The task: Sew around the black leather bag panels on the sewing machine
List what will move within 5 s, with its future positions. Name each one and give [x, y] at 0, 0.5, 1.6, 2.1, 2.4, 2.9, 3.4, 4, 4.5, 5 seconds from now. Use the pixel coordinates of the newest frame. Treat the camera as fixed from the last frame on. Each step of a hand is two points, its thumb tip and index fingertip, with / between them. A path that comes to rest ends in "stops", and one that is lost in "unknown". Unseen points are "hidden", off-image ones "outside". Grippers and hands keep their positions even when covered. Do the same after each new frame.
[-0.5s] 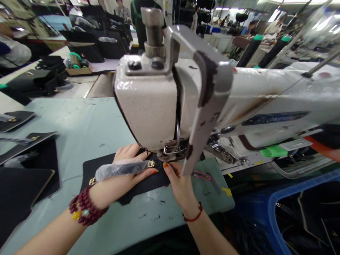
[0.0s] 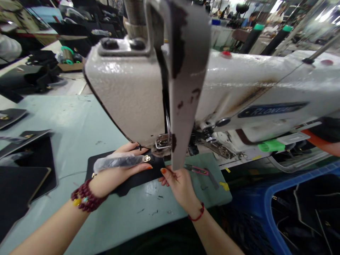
black leather panel with wrapped handle: [125, 172] [123, 170] [120, 169] [124, 167] [122, 163] [130, 163] [125, 162] [124, 161] [124, 161] [126, 168]
left hand: [149, 165]/[147, 155] [150, 162]/[151, 160] [154, 161]/[152, 153] [153, 148]/[151, 149] unknown
right hand: [162, 168]/[160, 179] [160, 167]/[160, 183] [161, 168]/[163, 183] [160, 158]/[164, 176] [159, 153]/[161, 169] [160, 153]/[159, 166] [161, 156]/[160, 170] [161, 155]/[160, 167] [157, 165]/[155, 173] [157, 169]/[154, 178]

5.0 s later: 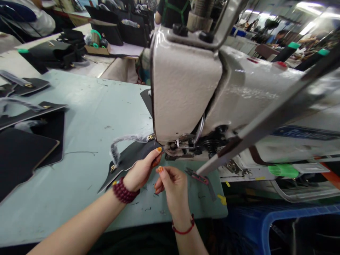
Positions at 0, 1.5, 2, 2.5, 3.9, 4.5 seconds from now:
black leather panel with wrapped handle: [131, 158] [133, 179] [134, 195] [157, 199] [155, 200] [157, 196]
right hand: [160, 166]/[155, 175] [156, 155]/[151, 165] [159, 158]/[158, 172] [164, 160]/[166, 171] [164, 185]/[170, 202] [166, 180]/[171, 198]

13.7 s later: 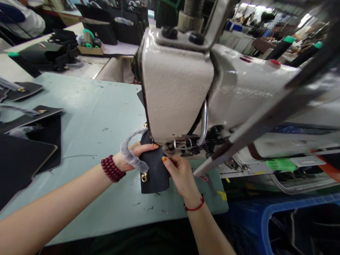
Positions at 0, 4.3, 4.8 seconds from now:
left hand: [159, 147]/[160, 151] [156, 157]/[154, 141] [141, 154]/[148, 154]
right hand: [163, 158]/[163, 167] [165, 158]/[163, 167] [162, 169]/[162, 180]

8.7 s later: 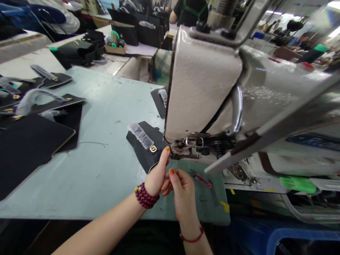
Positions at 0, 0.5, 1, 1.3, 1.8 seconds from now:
black leather panel with wrapped handle: hidden [145, 153] [144, 150] [138, 161] [137, 163]
right hand: [170, 168]/[165, 180] [180, 161]/[175, 168] [166, 153]/[159, 165] [170, 155]/[169, 167] [170, 153]/[166, 160]

